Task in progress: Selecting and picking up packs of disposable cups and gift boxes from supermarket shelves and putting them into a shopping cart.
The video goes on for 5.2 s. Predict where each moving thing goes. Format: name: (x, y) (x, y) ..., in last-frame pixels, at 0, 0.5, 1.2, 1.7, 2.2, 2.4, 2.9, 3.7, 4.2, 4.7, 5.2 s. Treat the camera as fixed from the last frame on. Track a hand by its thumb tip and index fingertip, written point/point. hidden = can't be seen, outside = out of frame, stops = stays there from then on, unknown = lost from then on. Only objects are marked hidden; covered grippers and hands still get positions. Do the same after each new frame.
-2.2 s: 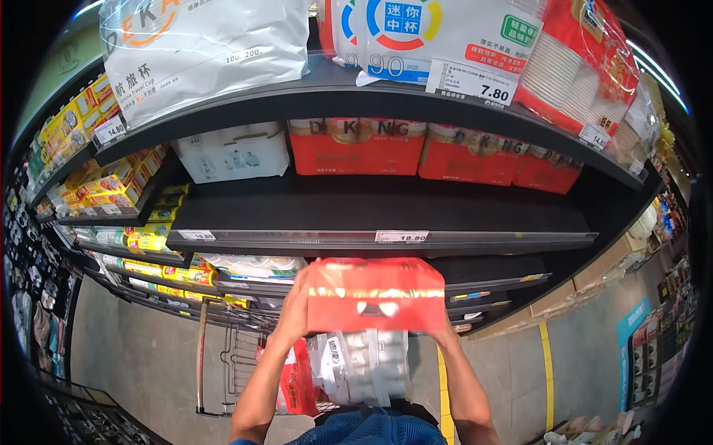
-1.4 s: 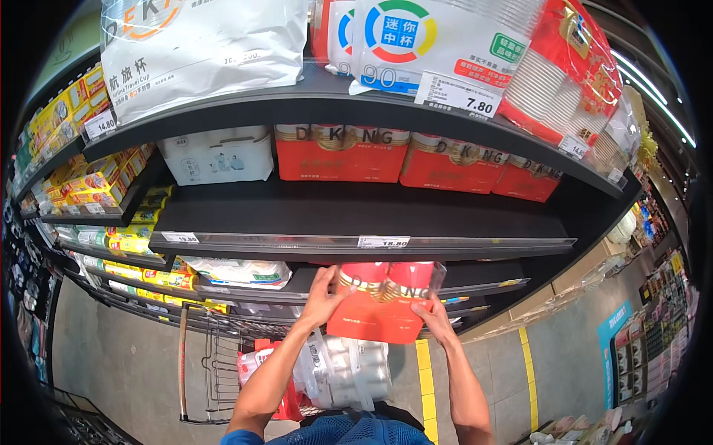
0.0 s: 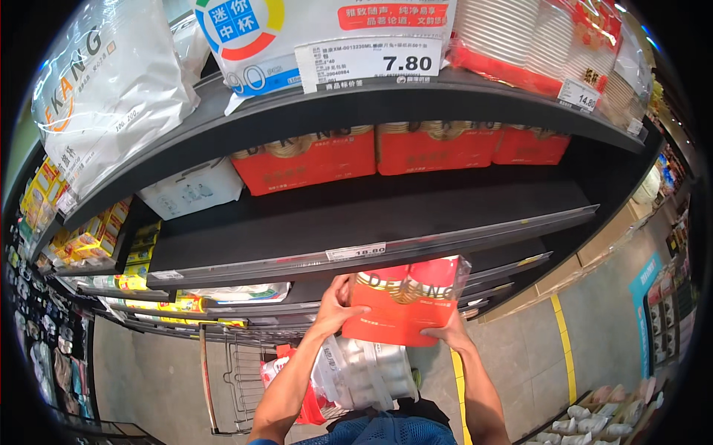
red DEKANG paper cup pack: (401, 301) (471, 299) (419, 308) (368, 295) (348, 286) (341, 287) (341, 285) (326, 284) stops
left hand: (370, 311)/(361, 274) (433, 331)/(439, 274) (370, 307)/(363, 274) (328, 294)/(324, 281) (324, 287)/(299, 265) (312, 280)/(293, 267) (317, 284)/(293, 270) (289, 295)/(281, 282) (281, 387)/(271, 378) (298, 399)/(285, 395) (326, 400)/(288, 382)
right hand: (422, 333)/(438, 287) (467, 342)/(474, 318) (446, 298)/(449, 282) (410, 276)/(412, 259) (382, 286)/(384, 265) (372, 282)/(379, 266) (363, 288)/(374, 259) (357, 289)/(369, 255) (379, 336)/(378, 321) (349, 393)/(343, 383) (345, 406)/(339, 397)

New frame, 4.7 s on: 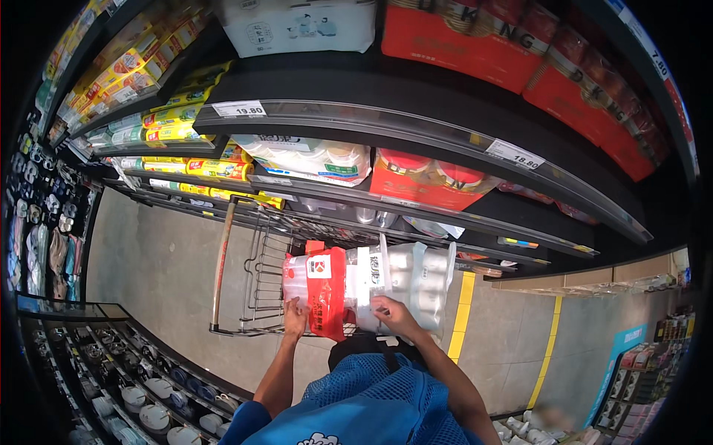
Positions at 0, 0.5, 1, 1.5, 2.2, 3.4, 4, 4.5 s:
clear plastic cup pack with red trim: (316, 291) (313, 286) (309, 286) (291, 282) (391, 283) (526, 224) (551, 240) (575, 280)
left hand: (312, 305)/(297, 297) (342, 313)/(308, 284) (321, 309)/(304, 292) (277, 290)/(279, 293) (353, 290)/(367, 285) (492, 224)/(480, 181) (522, 244)/(523, 198) (546, 256)/(568, 245)
right hand: (376, 313)/(373, 300) (365, 326)/(361, 314) (361, 326)/(358, 314) (350, 332)/(343, 309) (420, 326)/(436, 299) (550, 236)/(553, 219) (566, 255)/(569, 239) (576, 285)/(589, 277)

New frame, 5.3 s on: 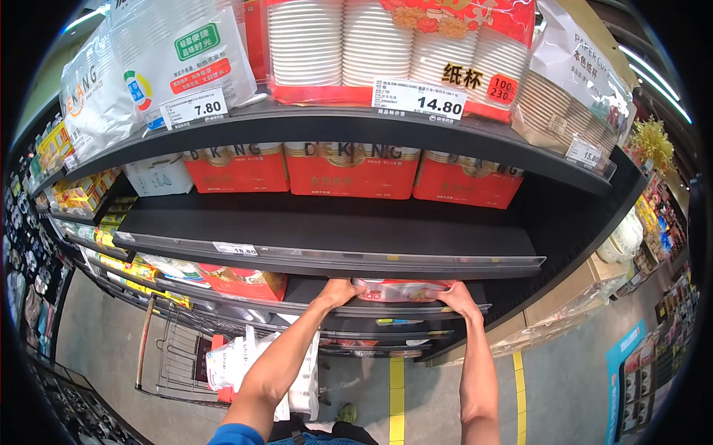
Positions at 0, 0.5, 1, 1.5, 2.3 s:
clear plastic cup pack with red trim: (401, 290) (373, 291) (344, 289) (339, 285) (339, 285)
left hand: (368, 291)/(362, 273) (334, 266)/(334, 261) (293, 256)/(293, 250) (274, 293)/(274, 284) (203, 389)/(200, 379)
right hand: (431, 296)/(432, 281) (409, 282)/(410, 278) (373, 286)/(383, 272) (379, 304)/(406, 278) (400, 263)/(409, 252)

